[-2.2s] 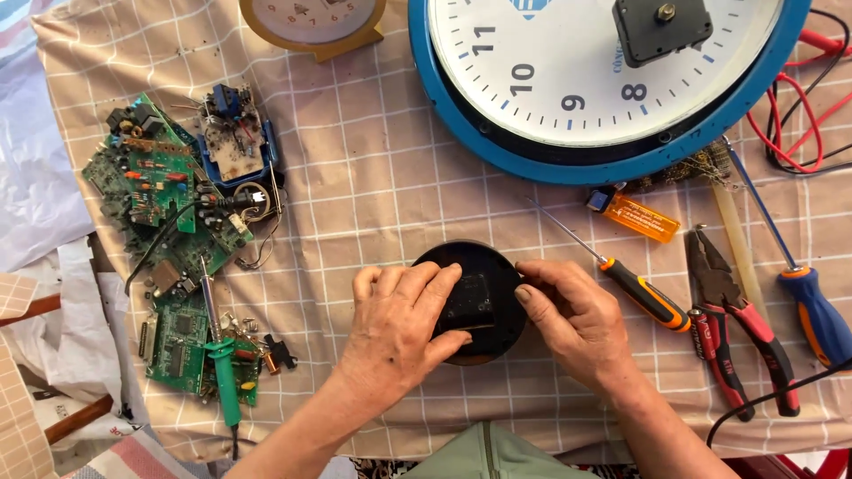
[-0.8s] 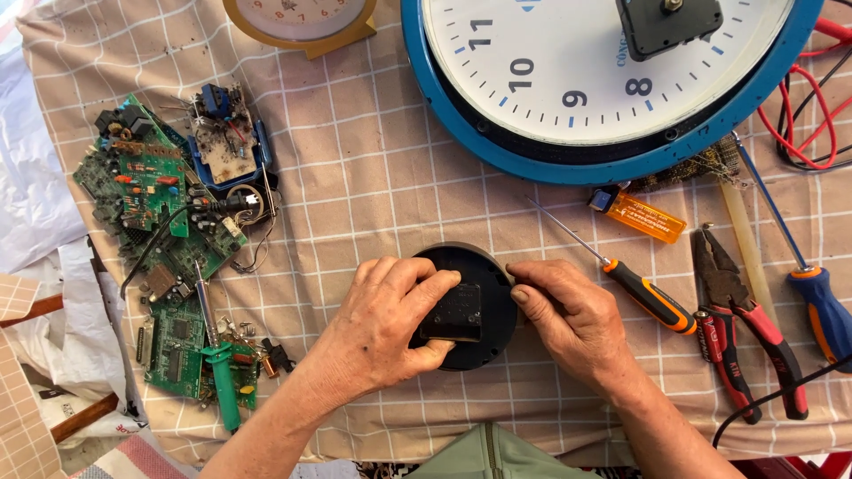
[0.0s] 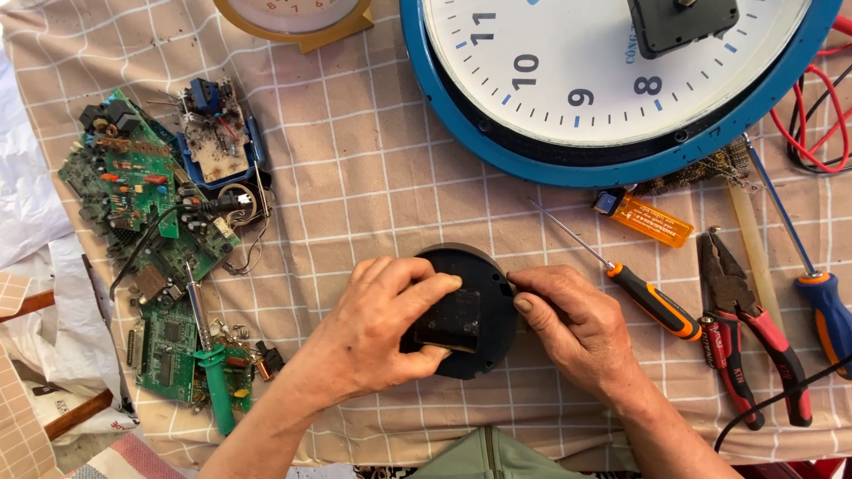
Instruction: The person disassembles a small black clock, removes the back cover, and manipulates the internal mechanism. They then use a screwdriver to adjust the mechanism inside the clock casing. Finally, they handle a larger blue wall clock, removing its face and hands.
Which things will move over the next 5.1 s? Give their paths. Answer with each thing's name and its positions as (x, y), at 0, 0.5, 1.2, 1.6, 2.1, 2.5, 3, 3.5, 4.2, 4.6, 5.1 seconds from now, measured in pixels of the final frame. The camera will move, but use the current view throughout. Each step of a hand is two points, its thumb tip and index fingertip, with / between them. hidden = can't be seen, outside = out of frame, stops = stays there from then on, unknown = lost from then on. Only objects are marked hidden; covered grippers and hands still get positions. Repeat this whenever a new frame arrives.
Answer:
black round back cover with clock mechanism: (451, 317) (443, 322) (421, 334) (431, 317) (435, 312) (436, 310) (443, 308) (432, 311) (437, 310) (433, 310) (424, 313)
small black round clock casing: (455, 307) (440, 309) (440, 309) (440, 309) (440, 309) (440, 309) (444, 305) (432, 310) (425, 319) stops
left hand: (437, 345)/(453, 281) (427, 353)/(443, 287) (414, 369)/(411, 294) (428, 350)/(419, 284) (440, 345)/(425, 281) (442, 338)/(424, 280) (452, 334)/(432, 279) (371, 331)/(352, 299) (402, 350)/(370, 327) (398, 347)/(369, 326) (393, 346)/(375, 324)
right hand: (520, 299)/(512, 276) (517, 298)/(513, 277) (515, 301)/(514, 277) (516, 300)/(515, 277) (516, 300)/(514, 276) (516, 301)/(515, 277) (506, 307)/(506, 281) (520, 305)/(527, 278) (450, 332)/(419, 269) (457, 335)/(420, 272) (453, 337)/(409, 280)

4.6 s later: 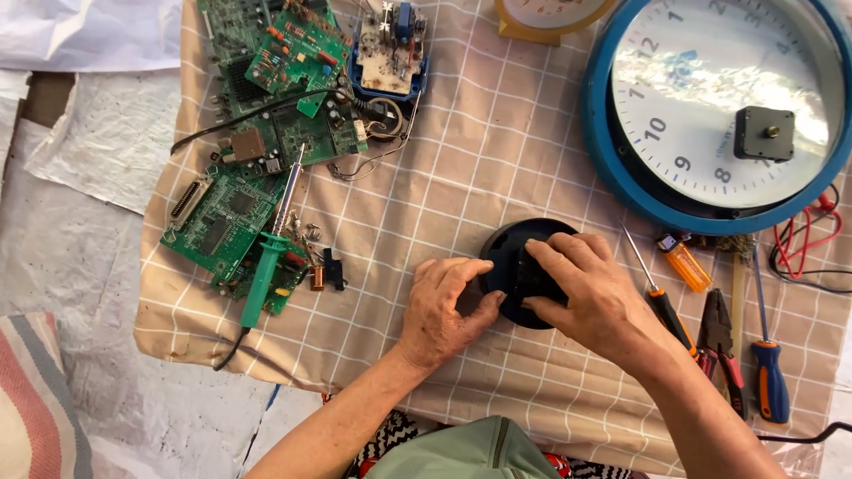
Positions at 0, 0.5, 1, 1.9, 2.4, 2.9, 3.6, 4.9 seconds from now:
black round back cover with clock mechanism: (531, 275) (530, 273) (528, 273) (547, 290) (542, 313) (552, 311) (615, 311) (582, 343)
small black round clock casing: (532, 273) (532, 271) (531, 270) (542, 287) (541, 306) (546, 306) (548, 305) (574, 297)
left hand: (502, 292)/(490, 264) (498, 290)/(495, 264) (499, 291)/(500, 279) (477, 280)/(483, 245) (487, 302)/(491, 266) (492, 298)/(500, 269) (498, 308)/(501, 275) (546, 393)/(533, 303)
right hand: (535, 304)/(531, 240) (538, 303)/(528, 242) (537, 301)/(525, 243) (529, 308)/(562, 260) (513, 326)/(555, 284) (529, 320)/(566, 283) (609, 324)/(635, 277) (575, 379)/(614, 316)

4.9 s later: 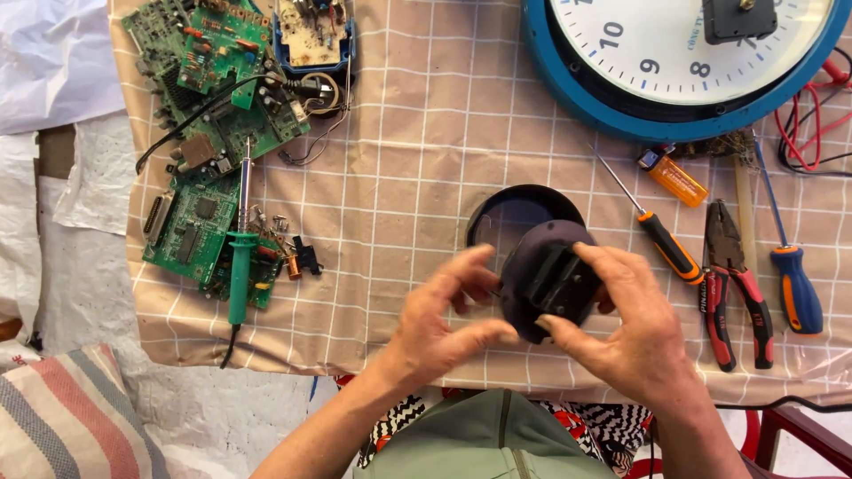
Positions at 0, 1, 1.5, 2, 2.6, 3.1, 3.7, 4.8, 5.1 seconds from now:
black round back cover with clock mechanism: (551, 282) (521, 244) (520, 242) (520, 242) (515, 248) (520, 247) (529, 283) (521, 304) (519, 304)
small black round clock casing: (526, 236) (514, 242) (516, 242) (517, 242) (514, 246) (519, 247) (525, 279) (517, 303) (516, 303)
left hand: (509, 338)/(487, 249) (482, 284)/(456, 233) (481, 283)/(457, 233) (481, 282)/(456, 233) (494, 303)/(463, 233) (494, 303)/(465, 238) (458, 284)/(460, 234) (471, 287)/(477, 254) (470, 287)/(476, 254)
right hand: (553, 321)/(581, 248) (521, 278)/(537, 205) (517, 274)/(533, 204) (514, 270)/(526, 207) (506, 277)/(520, 211) (598, 247)/(607, 223) (575, 284)/(574, 253) (513, 329)/(521, 271) (512, 329)/(521, 272)

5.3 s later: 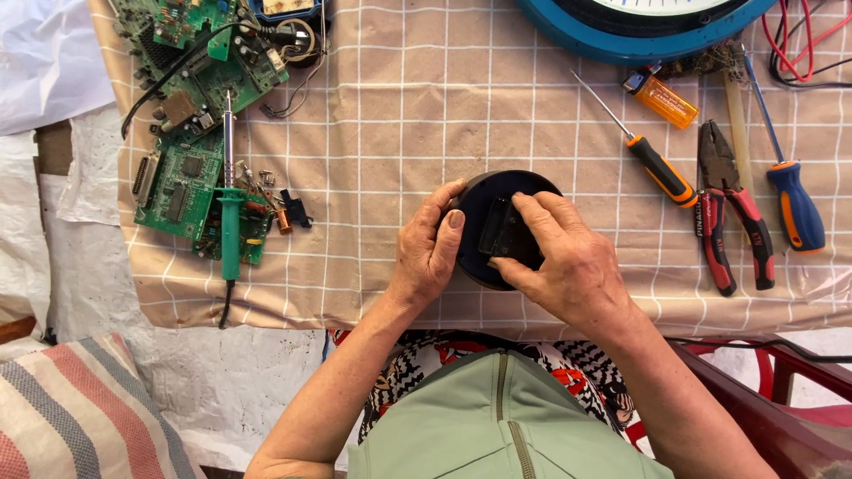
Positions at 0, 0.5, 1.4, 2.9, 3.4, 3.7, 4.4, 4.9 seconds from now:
black round back cover with clock mechanism: (510, 232) (512, 232) (500, 207) (478, 60) (480, 61) (484, 62) (475, 67) (471, 63)
small black round clock casing: (507, 230) (509, 230) (501, 208) (475, 65) (478, 64) (483, 64) (474, 69) (469, 65)
left hand: (457, 214)/(461, 184) (460, 215)/(467, 183) (437, 197)/(445, 168) (441, 66)/(419, 31) (442, 71)/(424, 27) (443, 69)/(421, 28) (436, 71)/(415, 31) (432, 60)/(407, 23)
right hand: (503, 260)/(513, 198) (505, 260)/(508, 198) (589, 221)/(581, 198) (507, 59)/(512, 20) (512, 64)/(511, 32) (519, 57)/(519, 33) (506, 56)/(504, 37) (504, 57)/(500, 38)

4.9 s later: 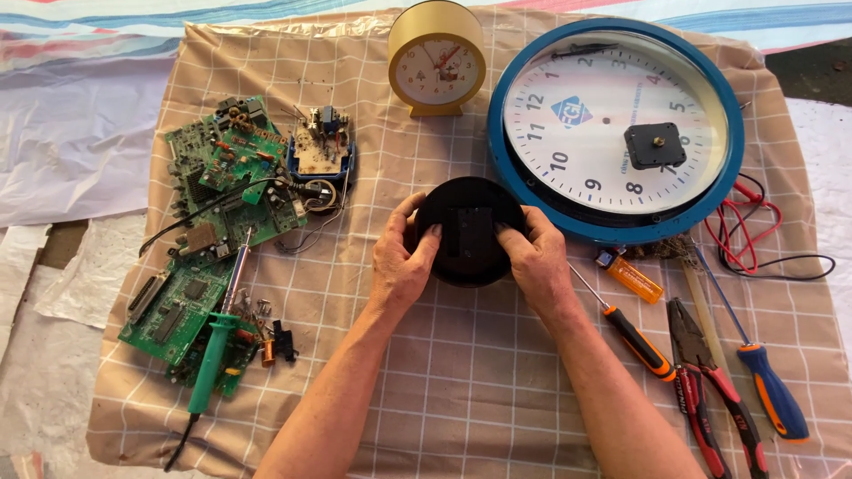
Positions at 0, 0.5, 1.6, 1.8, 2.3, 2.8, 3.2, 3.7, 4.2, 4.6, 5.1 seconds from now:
black round back cover with clock mechanism: (470, 232) (471, 231) (476, 222) (481, 222) (479, 220) (510, 322) (487, 348) (477, 356) (473, 327) stops
small black round clock casing: (469, 233) (470, 233) (481, 224) (487, 224) (484, 221) (510, 321) (485, 348) (478, 355) (472, 326) stops
orange and black screwdriver: (626, 330) (626, 330) (626, 330) (626, 330) (626, 330) (626, 330) (626, 330) (626, 330) (626, 330) (626, 317) (652, 338)
left hand: (437, 225)/(420, 196) (439, 226)/(421, 199) (446, 214)/(436, 194) (447, 217)/(439, 195) (452, 214)/(444, 196) (472, 306)/(469, 273) (449, 350)/(439, 298) (448, 350)/(440, 306) (444, 317)/(432, 278) (447, 327)/(418, 281) (484, 349)/(465, 295)
right hand: (498, 231)/(495, 216) (498, 231)/(498, 216) (512, 230)/(520, 205) (516, 230)/(522, 205) (514, 227)/(518, 206) (535, 322)/(537, 293) (510, 350)/(516, 323) (506, 355)/(512, 325) (610, 332)/(624, 300) (628, 342)/(638, 317) (670, 351)/(703, 343)

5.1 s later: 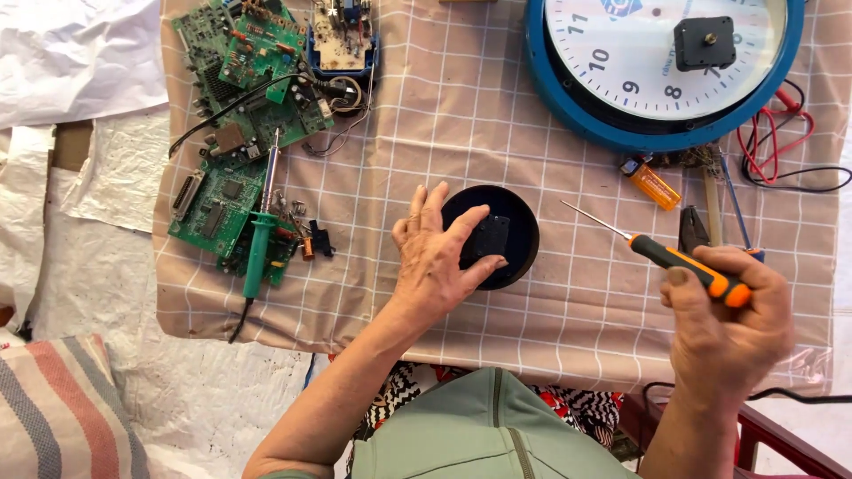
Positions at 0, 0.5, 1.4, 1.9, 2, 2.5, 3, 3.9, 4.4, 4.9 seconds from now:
orange and black screwdriver: (662, 255) (623, 268) (581, 236) (560, 209) (558, 206) (564, 212) (567, 210) (570, 205) (540, 217) (528, 212)
right hand: (677, 267)/(709, 261) (657, 288)/(679, 263) (598, 251)/(631, 203) (561, 219)/(608, 185) (556, 214)/(595, 178) (562, 222)/(612, 187) (585, 220)/(615, 184) (591, 208)/(632, 186) (545, 235)/(585, 204) (561, 228)/(539, 187)

